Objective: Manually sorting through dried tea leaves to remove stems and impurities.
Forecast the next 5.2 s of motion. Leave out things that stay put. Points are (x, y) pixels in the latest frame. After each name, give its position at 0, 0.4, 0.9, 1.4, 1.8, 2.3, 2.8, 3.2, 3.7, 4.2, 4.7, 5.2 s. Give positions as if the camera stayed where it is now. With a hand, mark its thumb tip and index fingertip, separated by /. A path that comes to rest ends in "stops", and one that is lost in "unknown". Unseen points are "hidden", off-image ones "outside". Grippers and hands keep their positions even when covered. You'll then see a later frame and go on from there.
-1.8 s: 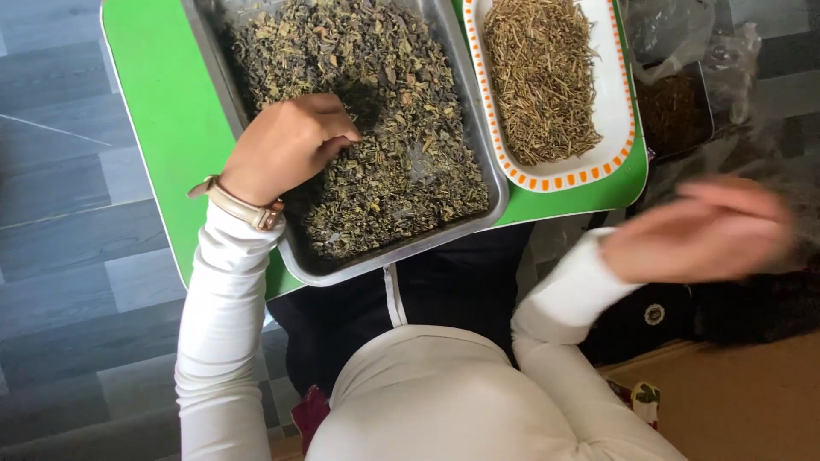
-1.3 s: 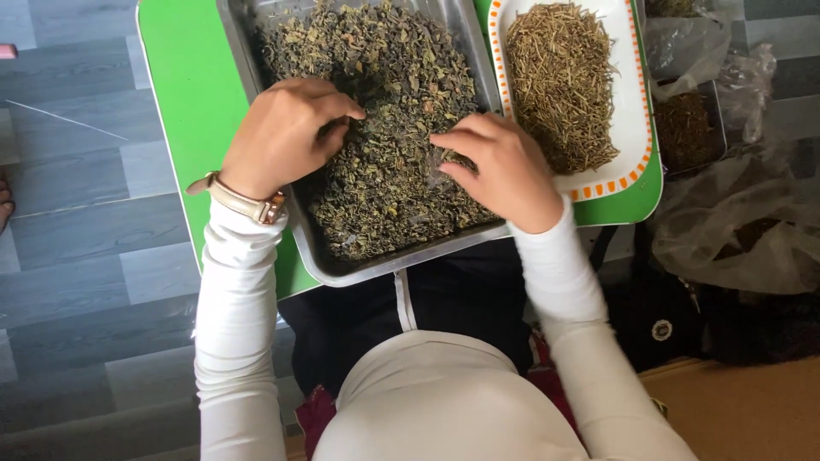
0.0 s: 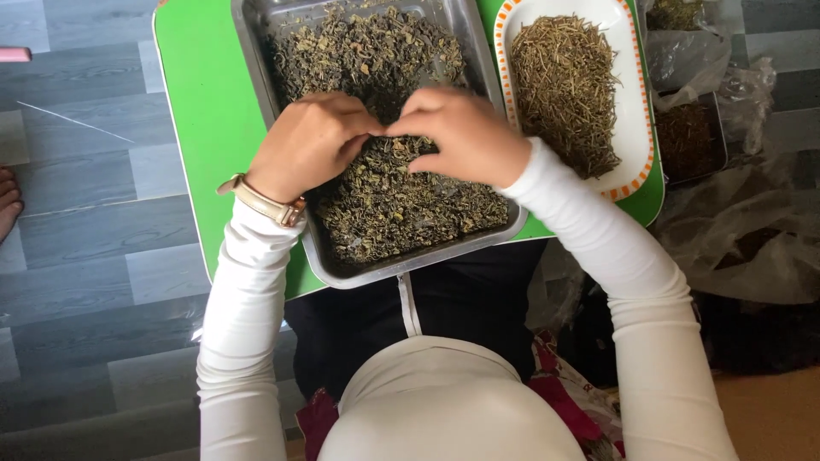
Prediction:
small dried tea sprig: hidden hidden hidden hidden hidden hidden (388, 140) (404, 156) (405, 154) (404, 150) (408, 145) (397, 139)
left hand: (365, 131)/(381, 132) (379, 180)/(373, 155) (388, 161)/(384, 147) (406, 163)/(397, 163) (364, 101)/(356, 103) (368, 103)/(364, 107) (387, 137)/(388, 140) (402, 154)/(401, 152) (403, 162)/(407, 151) (398, 156)/(399, 145) (404, 160)/(404, 146) (400, 149)/(390, 139)
right hand: (410, 167)/(390, 132) (420, 139)/(411, 133) (459, 141)/(455, 126) (451, 154)/(446, 135) (409, 181)/(409, 176) (425, 173)/(426, 174) (451, 151)/(448, 152) (413, 164)/(412, 160) (405, 160)/(411, 157) (413, 158)/(408, 154) (413, 151)/(416, 147) (400, 140)/(401, 135)

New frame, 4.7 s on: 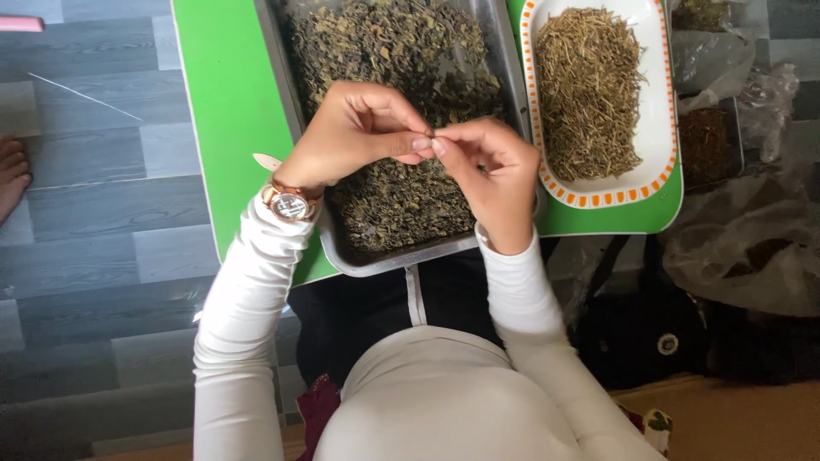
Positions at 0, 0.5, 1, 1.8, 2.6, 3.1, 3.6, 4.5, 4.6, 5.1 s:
small tea stem: hidden hidden hidden hidden (403, 123) (424, 141) (578, 100) hidden hidden hidden
left hand: (427, 149)/(427, 135) (424, 138)/(415, 127) (424, 134)/(415, 88) (411, 120)/(394, 124) (407, 125)/(402, 121) (420, 143)/(418, 138) (390, 164)/(402, 160) (394, 126)/(392, 121) (409, 146)/(401, 140) (415, 154)/(411, 155)
right hand: (437, 141)/(440, 137) (425, 129)/(426, 124) (431, 120)/(435, 125) (508, 137)/(508, 121) (477, 143)/(472, 133) (427, 146)/(428, 138) (582, 104)/(588, 96) (444, 166)/(447, 163) (452, 165)/(452, 172) (481, 139)/(485, 143)

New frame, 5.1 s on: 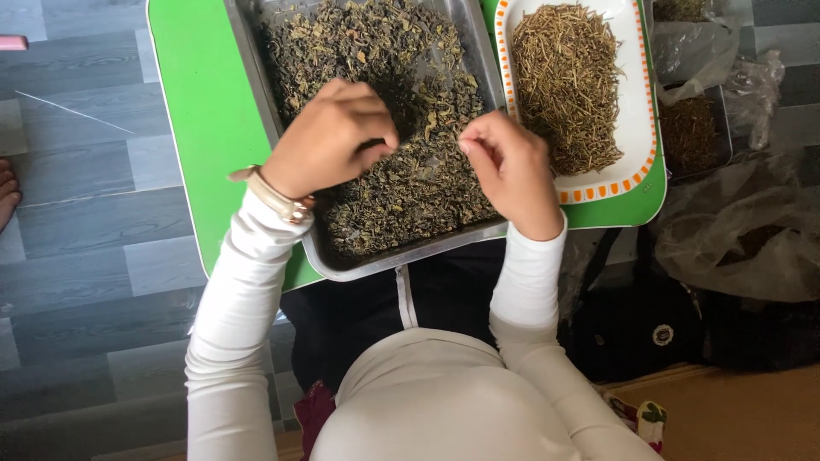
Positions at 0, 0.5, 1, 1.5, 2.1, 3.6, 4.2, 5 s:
left hand: (399, 158)/(394, 159) (399, 156)/(395, 152) (404, 153)/(392, 158) (412, 173)/(400, 169) (406, 169)/(402, 165) (388, 174)/(408, 134) (360, 117)/(364, 116) (342, 157)/(346, 161)
right hand: (463, 141)/(467, 145) (413, 155)/(408, 150) (404, 156)/(405, 160) (413, 166)/(413, 173) (417, 163)/(417, 173) (431, 182)/(426, 128) (449, 156)/(448, 138) (445, 150)/(438, 134)

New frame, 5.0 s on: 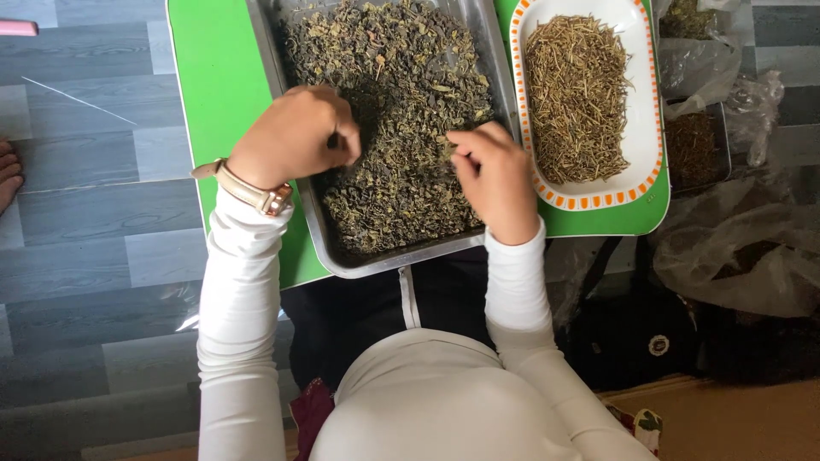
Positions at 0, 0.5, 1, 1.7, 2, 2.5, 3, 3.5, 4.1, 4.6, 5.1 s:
left hand: (354, 156)/(358, 161) (390, 160)/(388, 147) (387, 124)/(379, 124) (388, 146)/(391, 139) (390, 129)/(387, 130) (374, 112)/(375, 106) (416, 173)/(417, 170) (413, 174)/(416, 170) (354, 195)/(378, 140) (363, 123)/(372, 122) (371, 201)/(406, 115)
right hand: (455, 154)/(449, 138) (465, 146)/(460, 127) (453, 155)/(446, 142) (441, 170)/(439, 157) (447, 169)/(445, 154) (395, 208)/(378, 184) (402, 184)/(409, 173) (410, 181)/(414, 173) (595, 123)/(624, 101) (483, 156)/(487, 134) (433, 216)/(442, 132)

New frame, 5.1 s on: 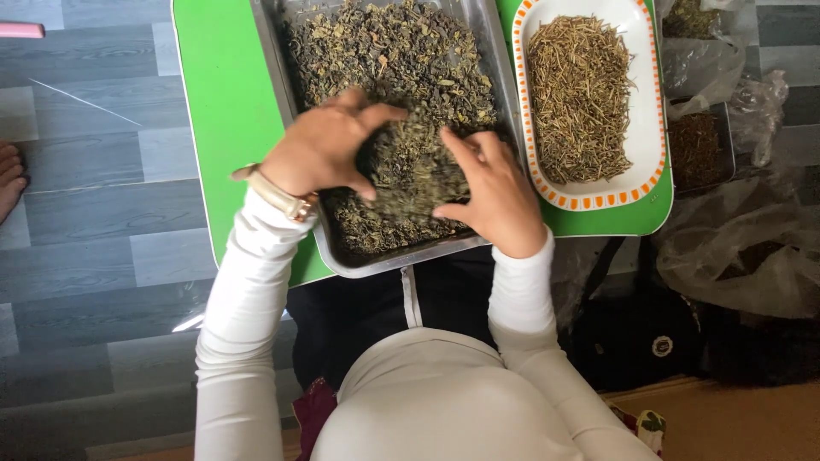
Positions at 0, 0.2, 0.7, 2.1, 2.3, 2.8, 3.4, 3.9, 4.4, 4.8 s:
left hand: (373, 200)/(408, 115) (391, 182)/(422, 136) (376, 124)/(389, 86) (374, 215)/(374, 206) (370, 206)/(372, 202) (369, 163)/(373, 156) (388, 149)/(391, 144) (402, 176)/(406, 168) (397, 173)/(395, 165) (395, 153)/(401, 162)
right hand: (435, 216)/(444, 132) (421, 198)/(432, 147) (454, 163)/(458, 133) (436, 158)/(433, 153) (419, 166)/(416, 166) (414, 166)/(417, 174) (439, 164)/(434, 155) (443, 158)/(437, 154) (420, 177)/(421, 176) (436, 158)/(440, 169)

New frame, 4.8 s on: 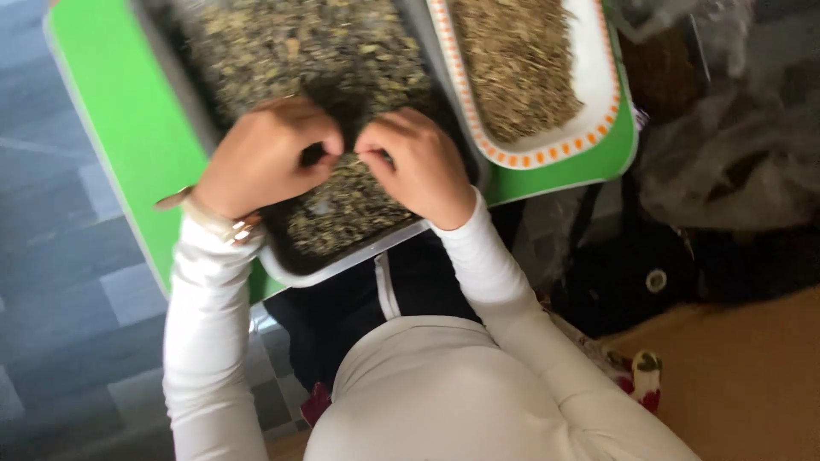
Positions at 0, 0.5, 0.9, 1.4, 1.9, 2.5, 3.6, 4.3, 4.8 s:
left hand: (323, 151)/(330, 160) (344, 158)/(341, 155) (339, 163)/(329, 148) (355, 168)/(354, 149) (332, 148)/(332, 153) (348, 176)/(354, 172) (326, 182)/(325, 177) (337, 171)/(333, 167) (320, 194)/(320, 152)
right hand: (367, 148)/(372, 159) (373, 153)/(371, 150) (348, 163)/(351, 155) (372, 142)/(383, 153) (521, 82)/(528, 74) (360, 168)/(361, 171) (383, 157)/(376, 153) (347, 166)/(349, 172) (528, 85)/(536, 75)

